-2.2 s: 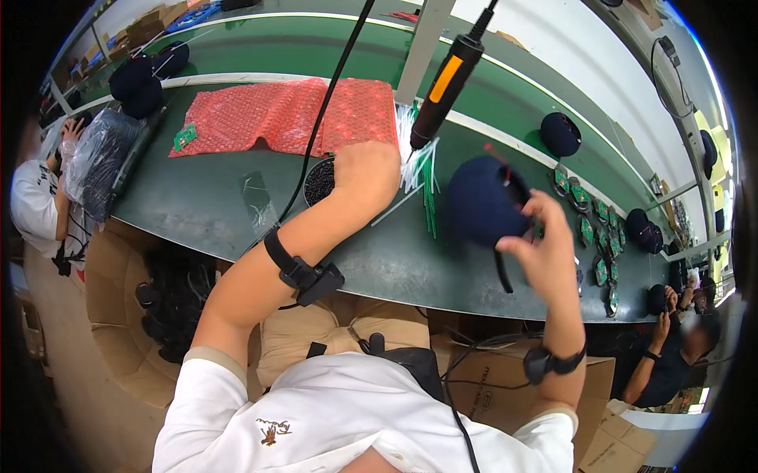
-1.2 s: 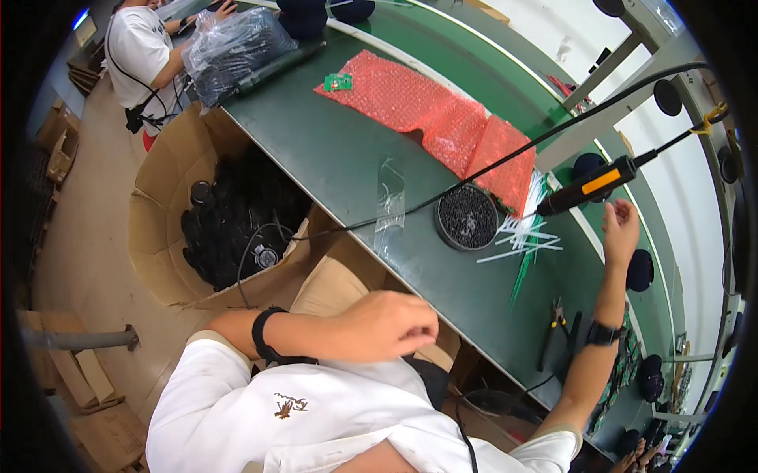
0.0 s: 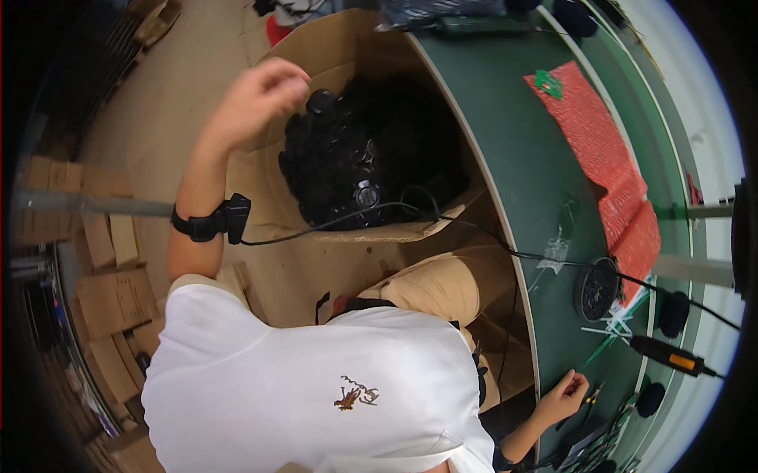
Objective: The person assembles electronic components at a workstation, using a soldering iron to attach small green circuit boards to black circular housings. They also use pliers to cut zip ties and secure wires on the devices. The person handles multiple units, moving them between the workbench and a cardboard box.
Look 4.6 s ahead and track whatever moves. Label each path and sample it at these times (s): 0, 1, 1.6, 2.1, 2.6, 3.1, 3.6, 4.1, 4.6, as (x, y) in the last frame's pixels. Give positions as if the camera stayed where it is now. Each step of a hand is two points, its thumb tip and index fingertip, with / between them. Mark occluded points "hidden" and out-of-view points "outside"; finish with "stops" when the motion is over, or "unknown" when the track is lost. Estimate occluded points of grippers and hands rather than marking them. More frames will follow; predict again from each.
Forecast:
left hand: (306, 90)/(306, 83) (336, 197)/(338, 192) (329, 210)/(324, 183) (319, 208)/(329, 199) (318, 214)/(327, 208) (348, 172)/(352, 162) (529, 119)/(523, 104) (374, 99)/(361, 108) (340, 221)/(350, 208)
right hand: (574, 372)/(572, 377) (573, 375)/(573, 379) (528, 338)/(545, 360) (527, 339)/(545, 360) (529, 336)/(545, 359) (527, 333)/(545, 359) (531, 341)/(547, 356) (528, 339)/(546, 362) (526, 338)/(545, 362)

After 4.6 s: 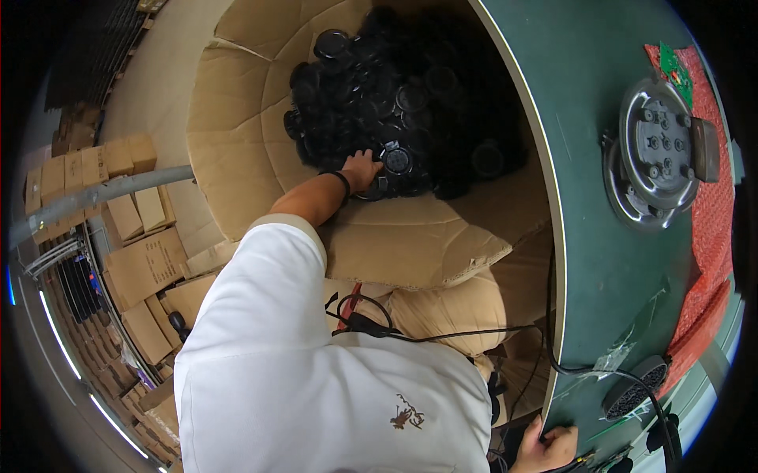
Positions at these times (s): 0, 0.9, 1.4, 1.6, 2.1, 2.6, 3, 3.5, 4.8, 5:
stack of black round plastic covers: hidden (390, 163) (478, 202) (650, 254) (661, 227) (667, 203) stops
black round plastic cover: hidden hidden hidden (663, 234) (682, 217) (655, 304) (666, 303) (663, 311) stops
left hand: (364, 187)/(377, 170) (374, 187)/(375, 171) (449, 250)/(518, 150) (677, 290)/(690, 227) (689, 232)/(708, 188) (675, 323)/(689, 293) (693, 320)/(712, 302) unknown
right hand: (538, 412)/(546, 439) (537, 406)/(546, 432) (536, 403)/(546, 426) (534, 408)/(548, 422) (534, 409)/(547, 417) (545, 411)/(550, 419) (557, 441)/(557, 444) (553, 436)/(553, 441) outside/(575, 472) (574, 471)/(575, 466)

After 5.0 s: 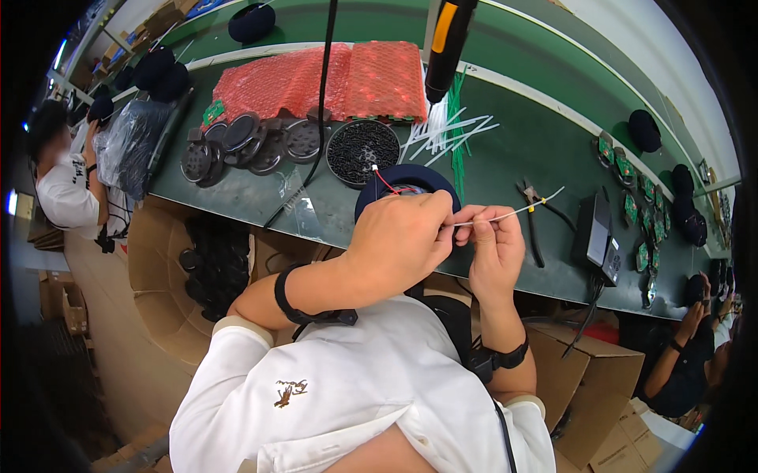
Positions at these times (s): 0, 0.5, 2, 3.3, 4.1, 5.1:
navy round speaker housing: (406, 201) (427, 201) (434, 205) (558, 73) (575, 75) (575, 75)
navy round speaker housing: (251, 22) (251, 22) (251, 22) (251, 22) (251, 22) (242, 37)
yellow and black cutting pliers: (535, 205) (532, 210) (520, 215) (525, 208) stops
white zip tie: (512, 213) (532, 212) (533, 183) (448, 141) hidden hidden
left hand: (446, 234)/(441, 216) (459, 247)/(480, 210) (466, 206)/(463, 198) (431, 149)/(432, 145) (346, 80)/(352, 69) (262, 45)/(236, 23)
right hand: (478, 216)/(476, 216) (526, 225)/(546, 206) (509, 230)/(532, 208) (559, 88)/(578, 79) (504, 85)/(514, 93) (499, 82)/(506, 88)

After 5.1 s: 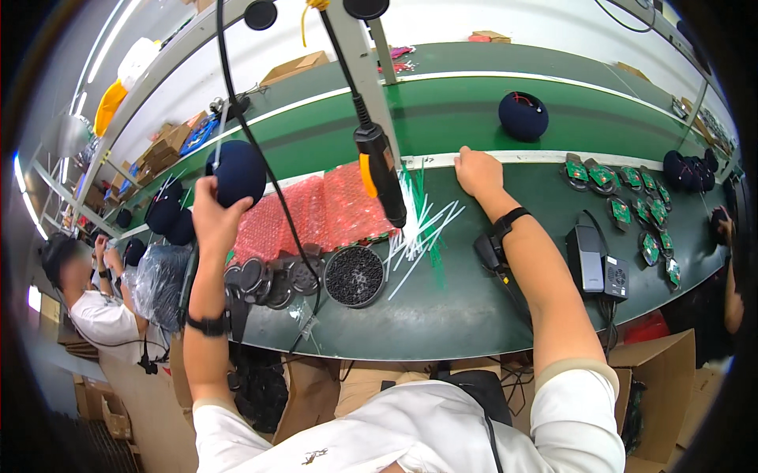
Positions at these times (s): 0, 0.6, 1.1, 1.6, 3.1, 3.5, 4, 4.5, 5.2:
navy round speaker housing: (235, 174) (418, 315) (414, 309) (413, 309) (415, 315) (489, 198) (446, 113) (458, 121) (458, 121)
yellow and black cutting pliers: (506, 279) (506, 279) (506, 279) (518, 293) (497, 285) stops
white zip tie: (221, 132) (500, 314) (505, 315) (507, 294) (420, 230) (430, 236) hidden hidden hidden
left hand: (247, 200)/(221, 184) (410, 365)/(419, 342) (445, 324)/(445, 310) (448, 341)/(451, 309) (403, 247)/(387, 248) (408, 252)/(395, 257) (424, 259)/(412, 261) (434, 281)/(419, 280) (313, 253)/(308, 238)
right hand: (458, 158)/(467, 160) (467, 317)/(461, 299) (462, 306)/(464, 301) (513, 311)/(520, 284) (434, 361)/(437, 333) (502, 235)/(528, 198) (453, 120)/(461, 105) (465, 226)/(469, 228) (485, 301)/(489, 301)

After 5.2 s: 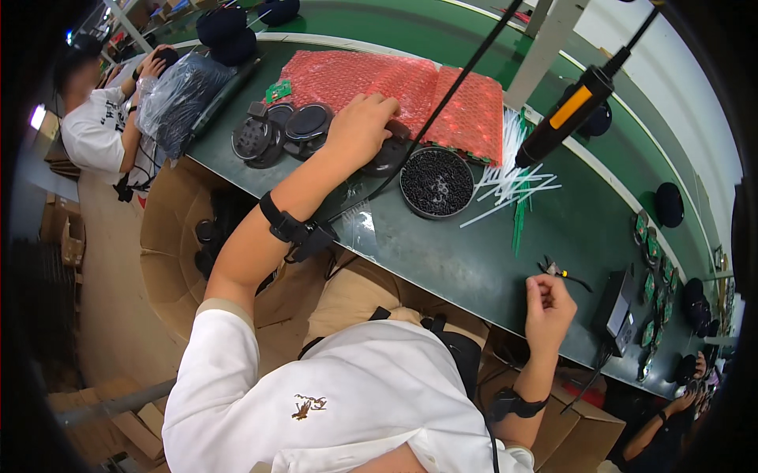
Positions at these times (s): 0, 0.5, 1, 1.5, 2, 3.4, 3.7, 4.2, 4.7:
black round plastic cover: (384, 153) (357, 131) (477, 258) (496, 270) (488, 282) (493, 294) (492, 289) (509, 281) (514, 280)
small green circuit board: (278, 90) (278, 90) (278, 90) (281, 84) (391, 194) (495, 290) (492, 291) hidden hidden
left hand: (388, 133)/(393, 115) (334, 123)/(329, 94) (404, 167)/(402, 158) (280, 88)/(277, 74) (383, 185)/(394, 159) (471, 322)/(509, 263) (463, 320)/(495, 288) (494, 285)/(499, 260) (495, 281)/(504, 259)
right hand: (532, 281)/(533, 283) (546, 289)/(549, 290) (476, 296)/(497, 264) (503, 308)/(519, 276) (520, 293)/(519, 267) (510, 293)/(509, 276) (513, 294)/(513, 273) (507, 283)/(516, 266) (508, 281)/(518, 265)

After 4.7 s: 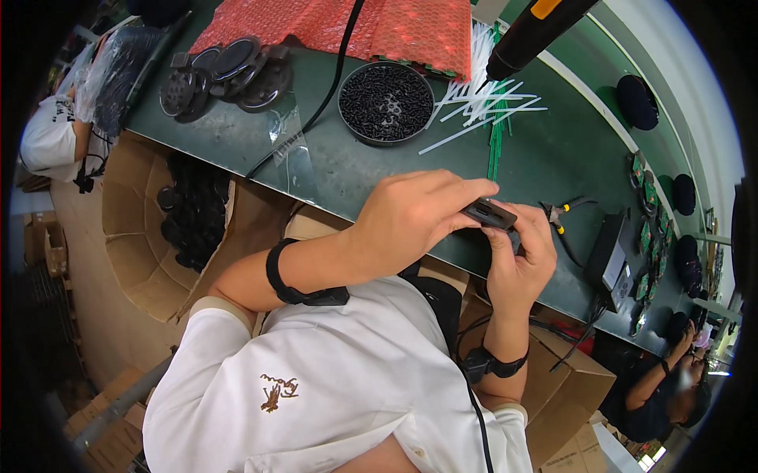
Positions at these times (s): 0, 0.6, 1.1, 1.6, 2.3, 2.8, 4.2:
black round plastic cover: (491, 219) (494, 225) (491, 224) (487, 229) (460, 215) (460, 214) (453, 224)
left hand: (468, 221)/(477, 194) (464, 223)/(482, 199) (468, 220)/(484, 201) (456, 222)/(476, 205) (428, 278)/(445, 241) (433, 280)/(444, 240) (378, 100)/(374, 100)
right hand: (484, 220)/(496, 201) (485, 223)/(497, 206) (483, 223)/(495, 205) (482, 226)/(490, 209) (467, 247)/(482, 214) (462, 238)/(473, 212) (511, 100)/(531, 70)

